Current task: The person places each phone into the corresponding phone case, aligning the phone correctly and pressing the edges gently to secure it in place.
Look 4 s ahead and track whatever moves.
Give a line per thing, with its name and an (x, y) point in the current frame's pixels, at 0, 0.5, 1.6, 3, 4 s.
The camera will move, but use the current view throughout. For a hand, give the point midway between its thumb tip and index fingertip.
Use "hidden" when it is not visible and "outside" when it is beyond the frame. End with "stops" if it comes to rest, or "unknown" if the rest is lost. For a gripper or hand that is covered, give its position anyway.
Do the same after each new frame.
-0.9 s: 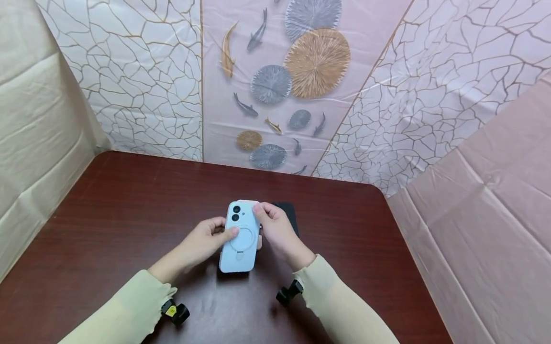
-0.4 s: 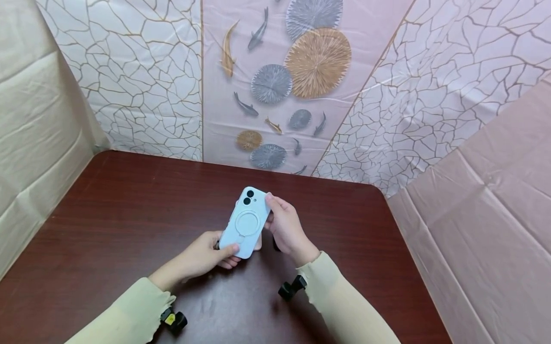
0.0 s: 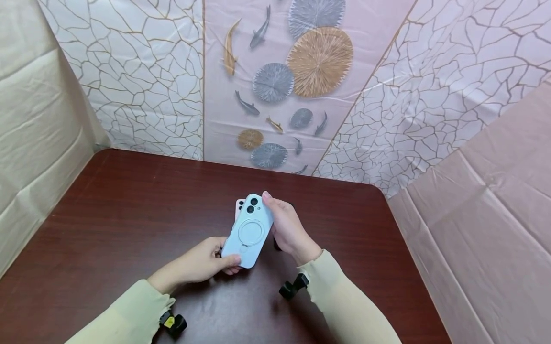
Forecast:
phone in light blue case: (248, 232) (246, 232) (229, 213) (207, 227) (210, 226)
left hand: (247, 258) (242, 234) (226, 219) (201, 222) (202, 222)
right hand: (264, 197) (261, 197) (243, 222) (229, 225) (228, 222)

